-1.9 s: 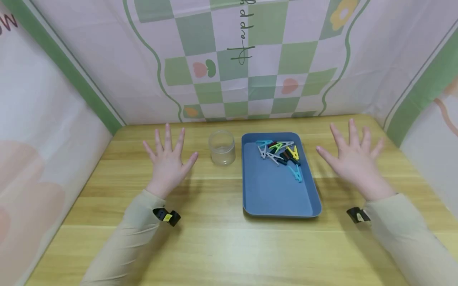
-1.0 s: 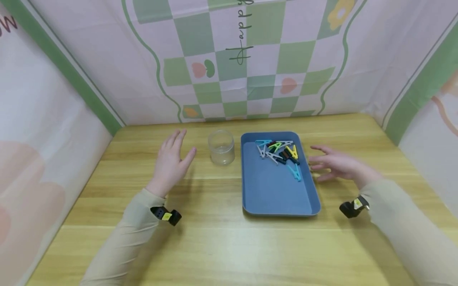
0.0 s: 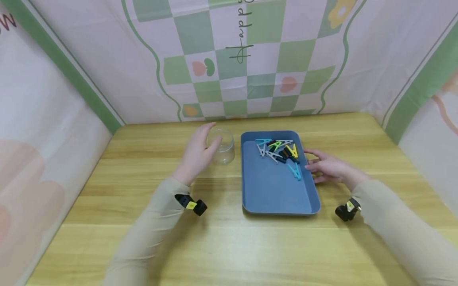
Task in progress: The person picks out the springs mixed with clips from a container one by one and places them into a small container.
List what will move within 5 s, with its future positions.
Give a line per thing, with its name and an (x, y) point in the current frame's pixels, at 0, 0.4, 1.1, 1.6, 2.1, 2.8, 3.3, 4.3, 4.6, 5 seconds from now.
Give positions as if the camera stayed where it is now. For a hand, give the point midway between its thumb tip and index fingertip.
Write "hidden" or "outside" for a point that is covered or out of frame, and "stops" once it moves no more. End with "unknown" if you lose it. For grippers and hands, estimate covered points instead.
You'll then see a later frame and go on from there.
left hand: (228, 129) (247, 128) (274, 134) (291, 147) (291, 156) stops

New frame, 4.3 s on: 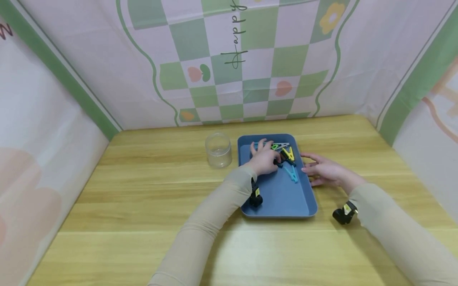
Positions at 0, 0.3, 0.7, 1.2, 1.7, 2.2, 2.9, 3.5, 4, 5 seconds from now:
small black spring: (278, 163) (278, 163) (278, 161) (278, 159) (274, 155) (267, 150) (257, 146) (236, 140) (218, 141) (228, 156)
left hand: (286, 165) (286, 164) (287, 162) (287, 160) (283, 157) (278, 152) (267, 148) (246, 142) (228, 143) (223, 145)

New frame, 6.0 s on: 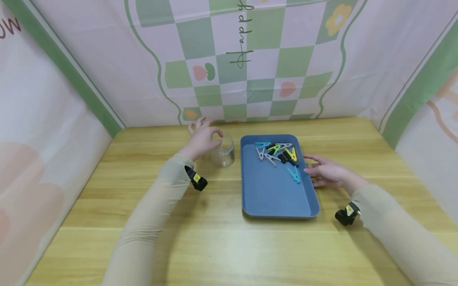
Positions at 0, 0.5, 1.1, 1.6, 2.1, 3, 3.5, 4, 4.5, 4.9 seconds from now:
left hand: (230, 140) (236, 138) (255, 137) (275, 145) (288, 151) (300, 158) (302, 160) stops

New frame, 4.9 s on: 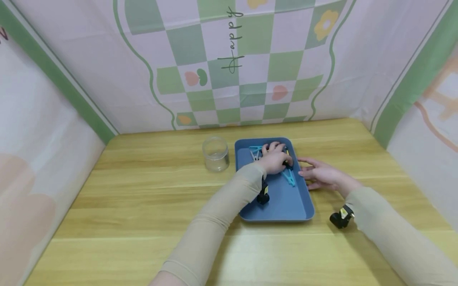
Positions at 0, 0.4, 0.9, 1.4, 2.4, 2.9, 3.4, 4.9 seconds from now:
small black spring: (288, 165) (287, 165) (287, 165) (286, 164) (283, 157) (279, 154) (269, 155) (221, 147)
left hand: (297, 165) (297, 166) (297, 165) (296, 164) (293, 156) (289, 156) (278, 156) (231, 148)

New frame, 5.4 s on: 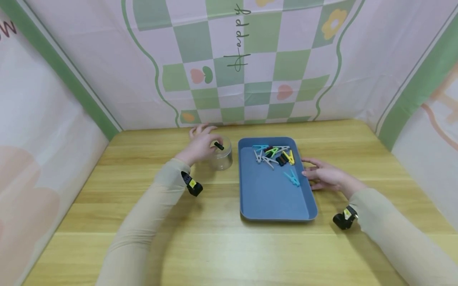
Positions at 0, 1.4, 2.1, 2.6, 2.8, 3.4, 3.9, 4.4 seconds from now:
small black spring: (219, 145) (224, 163) stops
left hand: (228, 147) (228, 145) (244, 143) (269, 142) (278, 145) (289, 151) (290, 157) unknown

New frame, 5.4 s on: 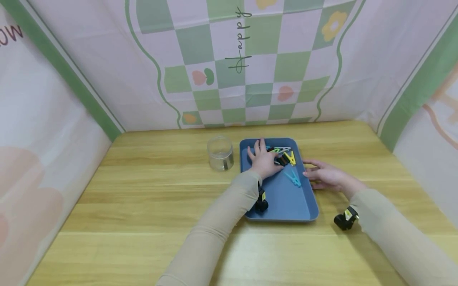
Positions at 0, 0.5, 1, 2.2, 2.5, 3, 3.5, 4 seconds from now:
small black spring: (281, 161) (281, 161) (281, 161) (280, 157) (281, 156) (280, 150) (274, 150) (265, 148)
left hand: (291, 161) (290, 162) (290, 162) (289, 158) (290, 156) (290, 152) (285, 151) (275, 150)

